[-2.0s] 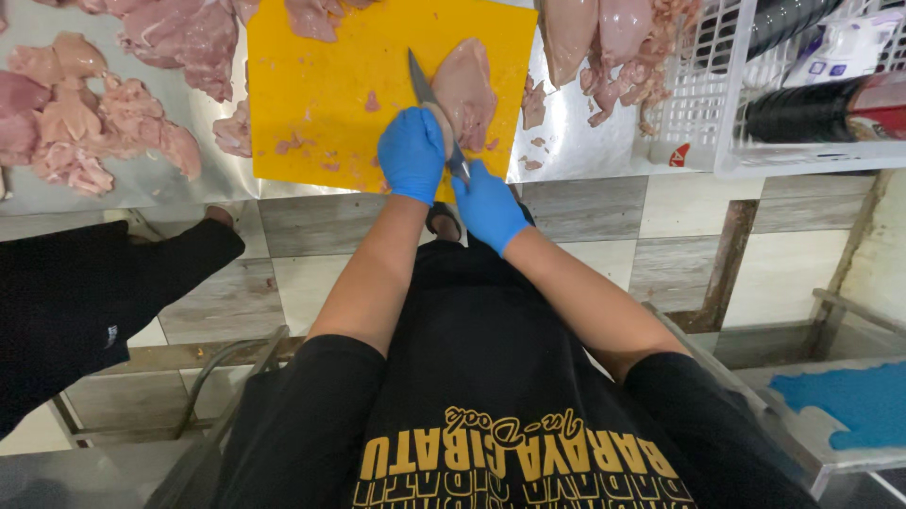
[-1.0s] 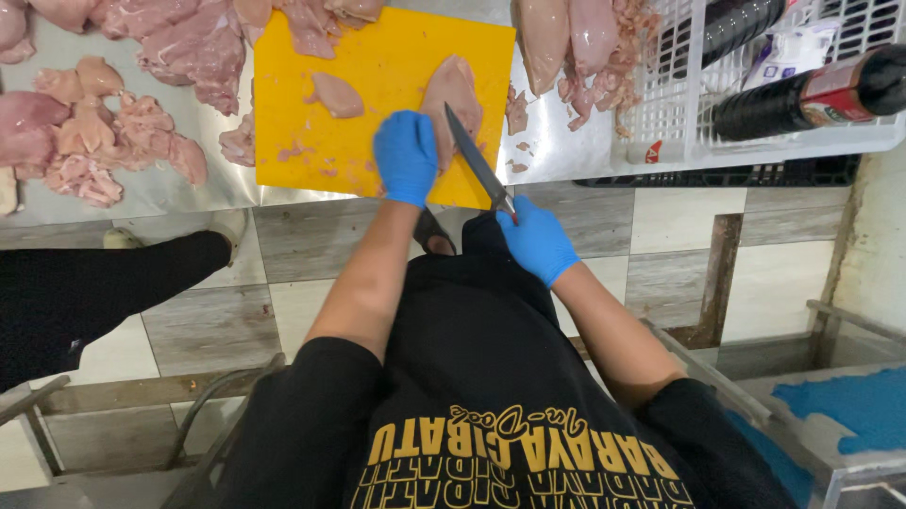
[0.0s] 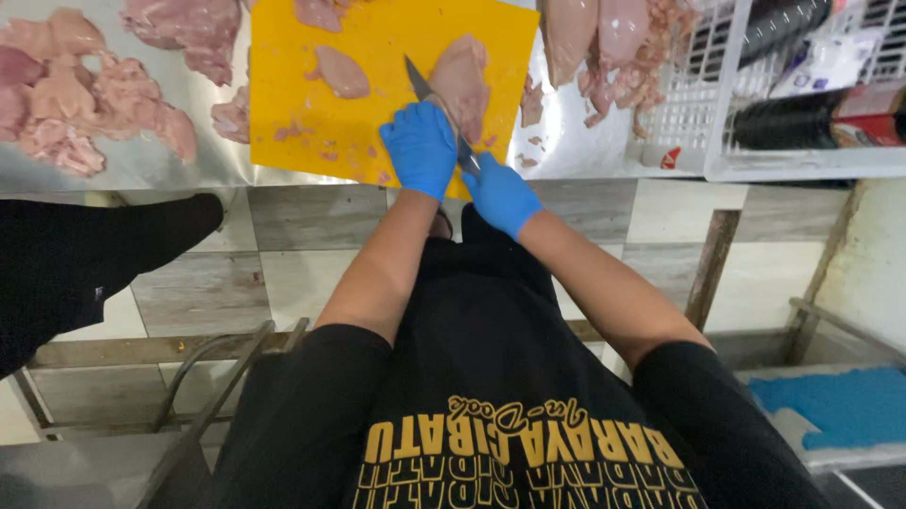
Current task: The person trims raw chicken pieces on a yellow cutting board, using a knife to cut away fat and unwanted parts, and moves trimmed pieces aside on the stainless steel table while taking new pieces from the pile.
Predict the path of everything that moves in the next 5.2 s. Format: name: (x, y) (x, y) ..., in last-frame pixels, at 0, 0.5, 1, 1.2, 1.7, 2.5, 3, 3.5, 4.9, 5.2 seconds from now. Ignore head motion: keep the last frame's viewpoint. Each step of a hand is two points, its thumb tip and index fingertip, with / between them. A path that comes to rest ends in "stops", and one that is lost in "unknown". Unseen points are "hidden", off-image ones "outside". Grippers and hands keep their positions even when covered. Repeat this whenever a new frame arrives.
kitchen knife: (449, 127) (479, 186) (459, 170) (465, 143) (473, 143) (497, 193) (532, 163) (543, 156) (446, 111) (459, 150)
large raw chicken breast: (460, 89) (465, 102) (465, 104) (465, 104) (465, 104) (465, 104) (474, 108) (490, 111) (477, 95) (480, 107)
thin raw chicken slice: hidden hidden (424, 135) (432, 138) (434, 153) hidden hidden hidden hidden hidden
left hand: (441, 117)/(430, 117) (450, 124)/(432, 126) (419, 132)/(406, 133) (414, 139)/(411, 142) (404, 147)/(403, 154) (361, 51)/(324, 31) (472, 78)/(431, 71) (488, 92)/(473, 69) (437, 94)/(430, 100) (437, 95)/(430, 100)
right hand: (467, 178)/(481, 169) (490, 218)/(506, 204) (481, 214)/(488, 201) (494, 213)/(502, 197) (495, 215)/(507, 200) (517, 235)/(528, 229) (534, 213)/(544, 213) (534, 204)/(531, 209) (461, 159)/(474, 156) (468, 194)/(484, 183)

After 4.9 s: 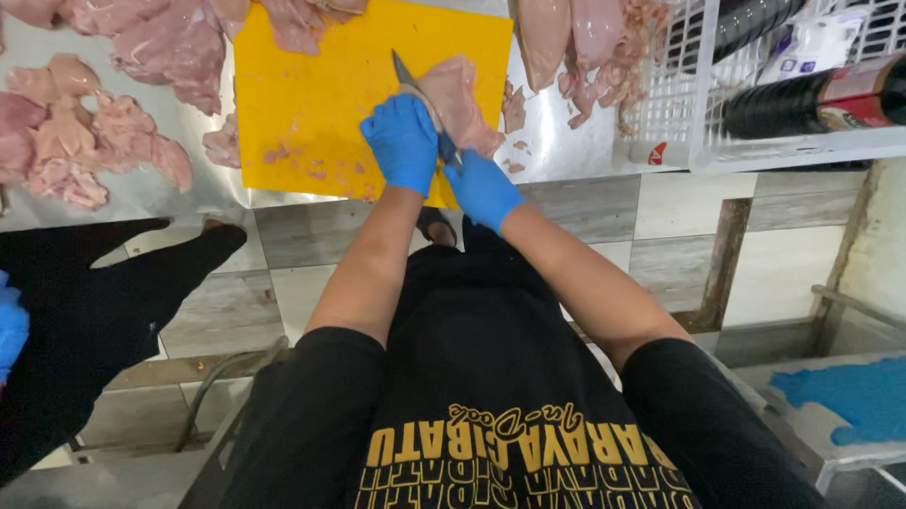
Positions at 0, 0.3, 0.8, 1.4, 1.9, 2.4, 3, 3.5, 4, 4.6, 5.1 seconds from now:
kitchen knife: (432, 122) (447, 159) (497, 239) (516, 195) (542, 192) (495, 161) (454, 126) (441, 138) (460, 203) (476, 142) (452, 165)
large raw chicken breast: (459, 105) (463, 115) (459, 120) (459, 120) (465, 124) (451, 113) (469, 104) (466, 105) (460, 111) stops
left hand: (420, 106)/(414, 112) (420, 107)/(415, 112) (432, 136)/(413, 120) (429, 67)/(405, 54) (463, 108)/(459, 92) (376, 132)/(368, 127) (435, 130)/(425, 134) (433, 127)/(424, 134) (440, 134)/(421, 131) (368, 115)/(375, 113) (291, 39)/(308, 18)
right hand: (449, 168)/(463, 164) (459, 202)/(475, 190) (519, 271)/(530, 270) (528, 239)/(536, 246) (546, 236)/(548, 243) (509, 212)/(512, 219) (454, 173)/(467, 172) (448, 186)/(459, 186) (476, 240)/(494, 238) (489, 220)/(498, 202) (473, 213)/(476, 207)

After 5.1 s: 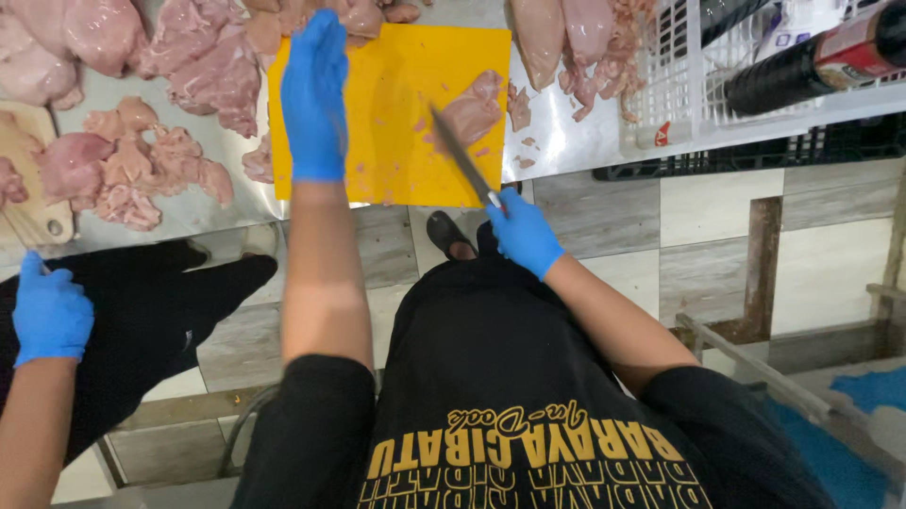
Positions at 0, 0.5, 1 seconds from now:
kitchen knife: (469, 167) (482, 147) (473, 156)
left hand: (319, 58)/(333, 40) (461, 117)/(451, 127) (457, 123)/(449, 132)
right hand: (492, 210)/(495, 205) (492, 192)/(495, 199) (482, 198)/(488, 203)

